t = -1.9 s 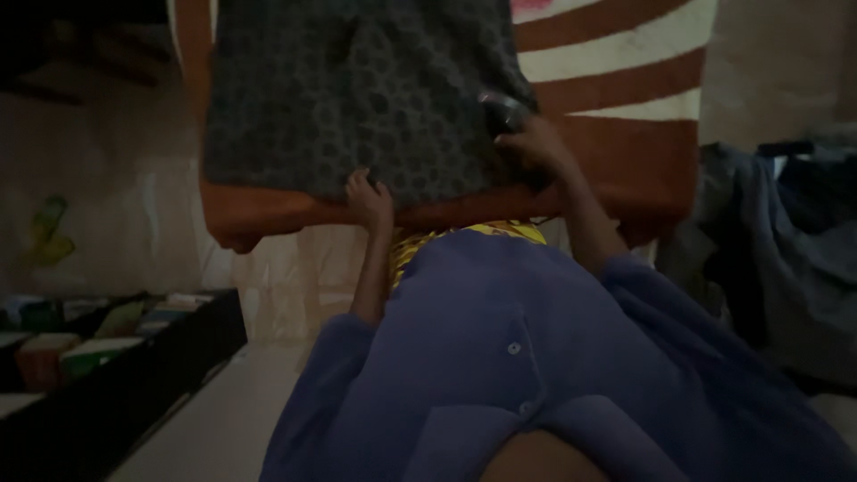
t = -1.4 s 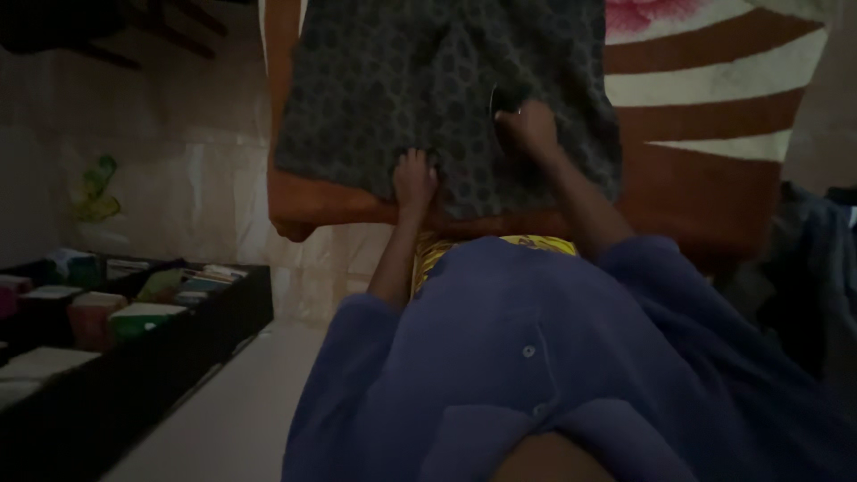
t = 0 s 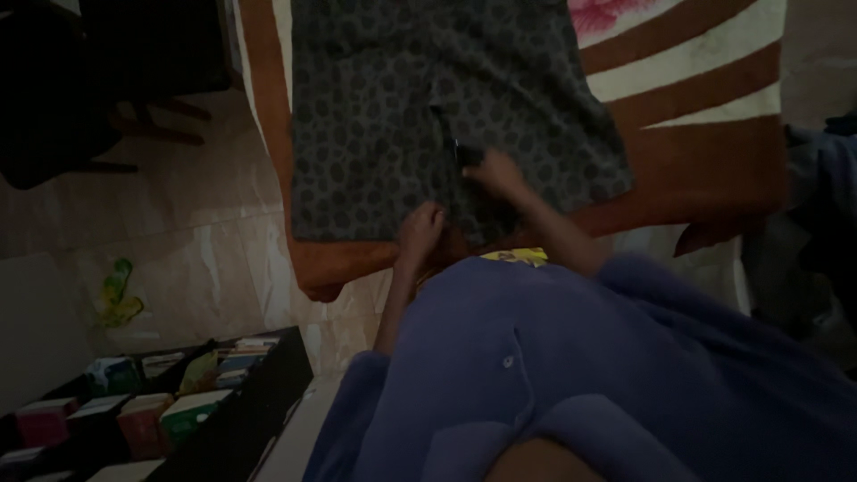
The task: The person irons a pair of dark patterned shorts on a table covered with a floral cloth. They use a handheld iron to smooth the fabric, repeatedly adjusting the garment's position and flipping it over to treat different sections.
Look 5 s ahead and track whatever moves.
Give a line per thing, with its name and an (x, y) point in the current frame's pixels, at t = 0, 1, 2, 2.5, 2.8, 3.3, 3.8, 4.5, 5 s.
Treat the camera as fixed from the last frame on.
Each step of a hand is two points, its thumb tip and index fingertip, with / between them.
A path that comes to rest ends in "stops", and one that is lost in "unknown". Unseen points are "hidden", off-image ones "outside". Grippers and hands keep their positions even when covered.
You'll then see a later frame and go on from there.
black clothes iron: (479, 177) (566, 102) (574, 55) outside outside outside outside outside outside
dark grey patterned shorts: (435, 94) (435, 94) (435, 94) (435, 94) (435, 94) (435, 94) outside outside outside
left hand: (442, 212)/(442, 211) outside outside outside outside outside outside outside outside
right hand: (465, 172)/(481, 164) (554, 93)/(565, 96) (562, 61)/(575, 49) outside outside outside outside outside outside

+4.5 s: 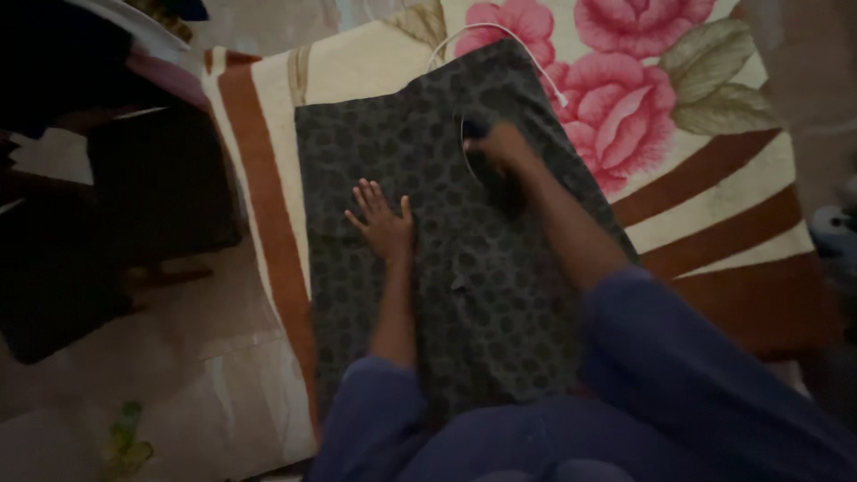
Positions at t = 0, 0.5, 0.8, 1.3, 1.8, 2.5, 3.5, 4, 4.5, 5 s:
black clothes iron: (490, 161) (460, 151) (464, 177) (452, 190) (413, 176) (405, 194) (417, 290) (429, 209) (393, 263) (399, 312)
left hand: (403, 194)/(368, 179) (406, 198)/(363, 189) (405, 197)/(361, 189) (393, 194)/(356, 185) (379, 197)/(350, 188) (339, 238)/(308, 242) (343, 218)/(331, 233) (350, 254)/(348, 254) (347, 265)/(348, 274) (341, 283)/(343, 291)
right hand: (465, 150)/(489, 148) (433, 134)/(461, 134) (438, 162)/(467, 175) (428, 184)/(458, 178) (383, 170)/(399, 150) (383, 200)/(394, 184) (400, 297)/(419, 278) (406, 207)/(436, 213) (371, 262)/(396, 255) (376, 315)/(398, 303)

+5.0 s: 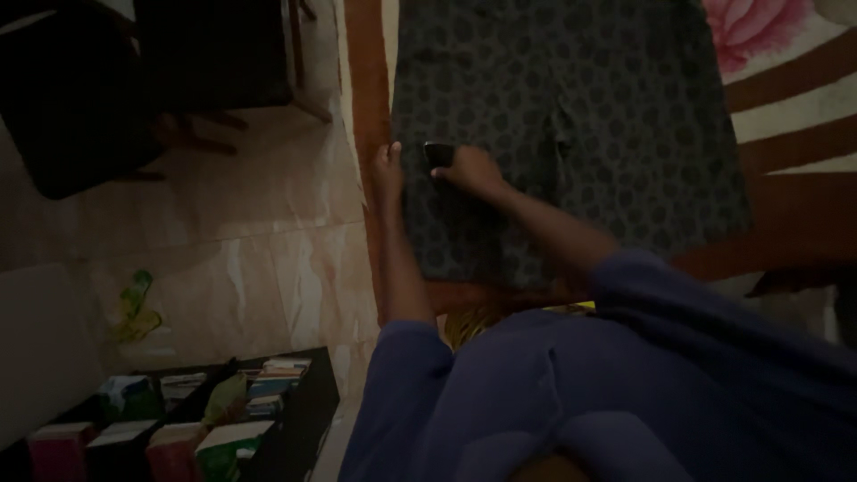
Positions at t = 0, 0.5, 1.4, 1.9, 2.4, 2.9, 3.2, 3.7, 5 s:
black clothes iron: (457, 174) (429, 156) (449, 243) (421, 230) (419, 238) (444, 231) (464, 240) (518, 238) (527, 244)
dark grey patterned shorts: (560, 107) (560, 107) (560, 107) (560, 107) (560, 107) (560, 107) (560, 107) (560, 107) (525, 139)
left hand: (398, 138)/(395, 152) (393, 221)/(385, 229) (377, 259)/(384, 254) (381, 253)/(387, 249) (372, 234)/(385, 235) (403, 222)/(406, 223) (418, 221)/(421, 240) (415, 228)/(411, 246) (556, 143)/(555, 142)
right hand: (434, 172)/(456, 166) (410, 158)/(427, 152) (433, 250)/(445, 233) (394, 219)/(420, 219) (402, 239)/(425, 227) (423, 226)/(446, 224) (443, 226)/(465, 231) (506, 217)/(525, 228) (510, 232)/(529, 238)

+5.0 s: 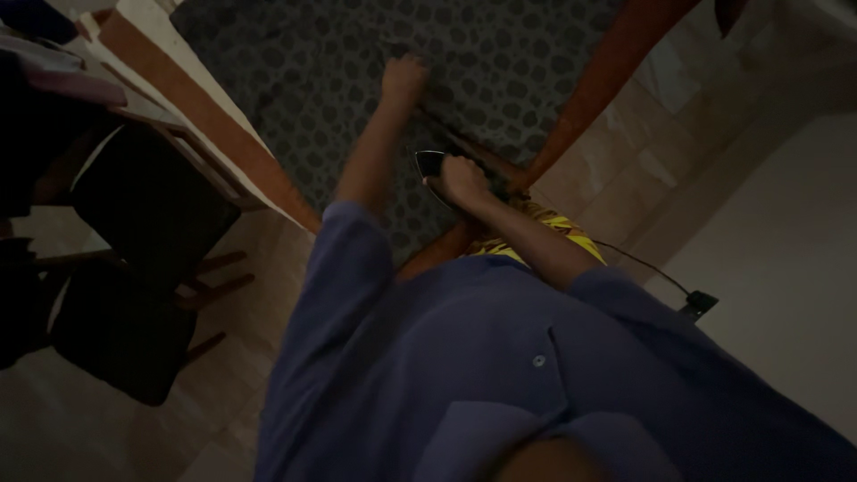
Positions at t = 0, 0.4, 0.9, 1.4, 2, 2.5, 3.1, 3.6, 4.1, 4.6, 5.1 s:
black clothes iron: (450, 182) (448, 168) (437, 110) (448, 118) (471, 155) (449, 109) (483, 152) (519, 130) outside outside outside
dark grey patterned shorts: (395, 94) (371, 61) (373, 49) stops
left hand: (422, 74)/(421, 74) (392, 25)/(396, 15) (378, 106)/(370, 98) (412, 178)/(391, 161) (419, 179)/(398, 162) (415, 171)/(399, 154) (424, 170)/(408, 154) (406, 179)/(392, 171) (515, 80)/(510, 58) (524, 71)/(519, 45) (528, 94)/(524, 72)
right hand: (424, 184)/(449, 175) (422, 163)/(445, 162) (417, 102)/(439, 81) (423, 108)/(448, 101) (447, 154)/(474, 144) (426, 112)/(439, 88) (458, 149)/(487, 137) (492, 135)/(509, 111) outside outside outside

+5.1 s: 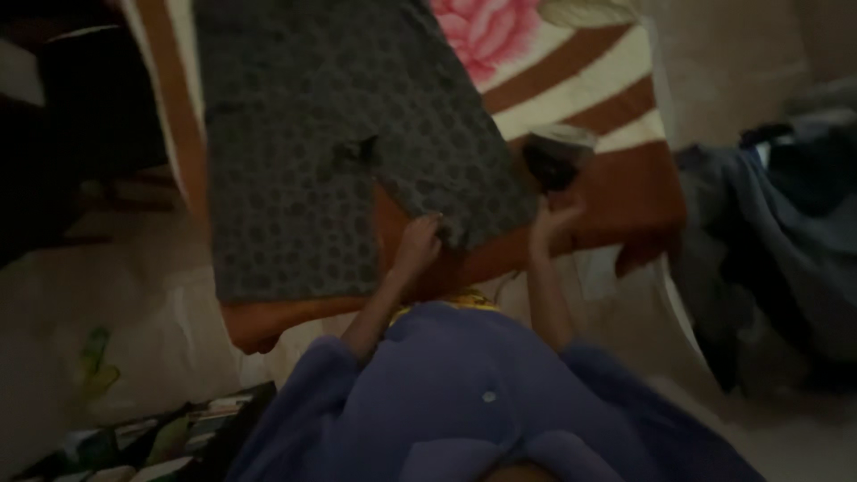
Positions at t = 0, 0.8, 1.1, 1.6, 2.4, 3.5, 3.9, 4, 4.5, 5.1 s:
dark grey patterned shorts: (341, 134) (337, 110) (340, 102) (326, 153) (327, 286) outside outside outside (106, 426) outside
left hand: (432, 237)/(437, 220) (236, 91)/(224, 80) (209, 43)/(177, 38) (287, 104)/(287, 110) (285, 338)/(285, 321) outside outside outside outside outside
right hand: (542, 192)/(562, 192) (387, 10)/outside outside (308, 111)/(322, 111) (326, 335)/(324, 310) outside outside/(177, 466) (172, 465)/(174, 441) (81, 400)/(75, 379) outside

